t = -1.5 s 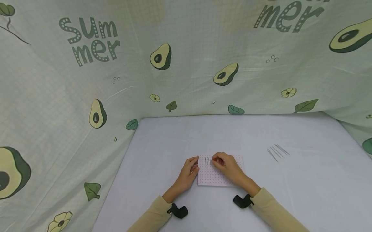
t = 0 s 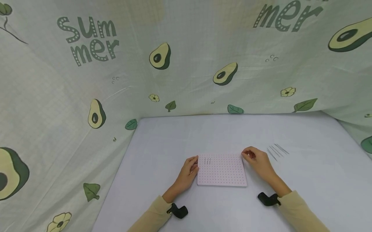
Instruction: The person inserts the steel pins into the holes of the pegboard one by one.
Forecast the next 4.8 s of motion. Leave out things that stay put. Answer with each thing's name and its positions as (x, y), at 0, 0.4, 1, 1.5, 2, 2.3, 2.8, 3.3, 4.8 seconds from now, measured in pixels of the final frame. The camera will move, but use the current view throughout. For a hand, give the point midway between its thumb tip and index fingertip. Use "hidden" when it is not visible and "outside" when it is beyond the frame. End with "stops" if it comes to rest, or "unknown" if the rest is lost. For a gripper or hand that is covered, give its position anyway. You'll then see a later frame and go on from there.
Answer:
thin steel pin: (272, 155) hidden hidden hidden (271, 154) (271, 154) (271, 154) (269, 153) (260, 150)
right hand: (245, 156) (255, 154) (268, 152) (274, 152) (275, 154) (275, 155) (275, 156) (274, 155) (265, 148)

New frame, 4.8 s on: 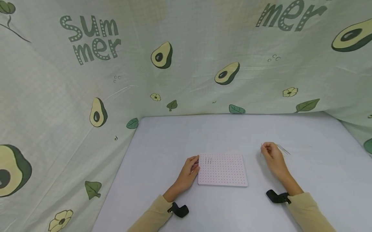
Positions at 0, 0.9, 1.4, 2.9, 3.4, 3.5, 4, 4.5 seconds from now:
thin steel pin: (262, 150) (248, 150) (237, 153) (218, 160) (215, 160) stops
right hand: (266, 148) (254, 149) (242, 152) (221, 160) (218, 161) stops

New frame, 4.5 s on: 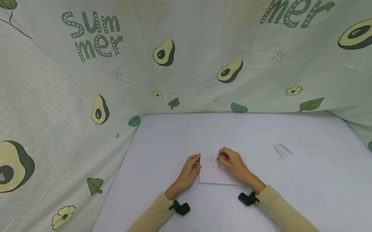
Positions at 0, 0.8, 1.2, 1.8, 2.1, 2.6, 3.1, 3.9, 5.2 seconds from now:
right hand: (220, 159) (218, 160) (224, 157) (241, 151) (249, 149) (262, 148) (276, 148) (283, 151) (282, 154)

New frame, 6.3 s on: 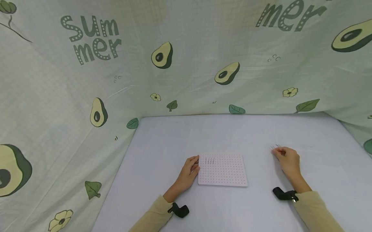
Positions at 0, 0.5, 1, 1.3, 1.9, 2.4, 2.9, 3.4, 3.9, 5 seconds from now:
thin steel pin: (273, 150) (269, 148) (266, 146) (260, 147) (249, 149) (237, 153) (226, 157) (220, 159) (217, 161) (216, 160)
right hand: (279, 152) (276, 146) (271, 144) (265, 145) (252, 148) (241, 153) (230, 157) (224, 159) (220, 162) (219, 164)

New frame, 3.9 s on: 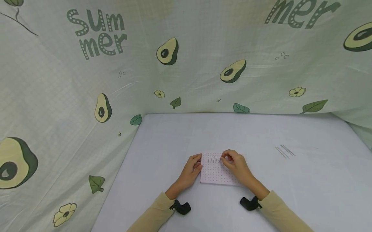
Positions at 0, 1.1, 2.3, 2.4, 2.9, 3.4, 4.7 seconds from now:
right hand: (224, 161) (222, 163) (242, 153) (244, 152) (258, 149) (271, 147) (289, 151)

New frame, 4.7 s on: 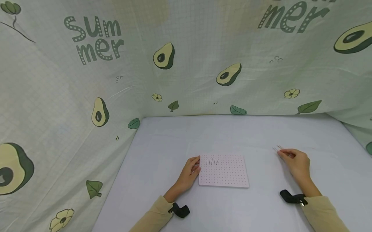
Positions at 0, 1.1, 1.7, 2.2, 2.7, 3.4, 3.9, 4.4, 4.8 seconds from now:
thin steel pin: (276, 152) (277, 153) (276, 152) (276, 151) (272, 149) (258, 149) (241, 156) (232, 159) (225, 161)
right hand: (285, 153) (284, 157) (284, 156) (284, 153) (277, 150) (262, 150) (245, 158) (235, 161) (228, 164)

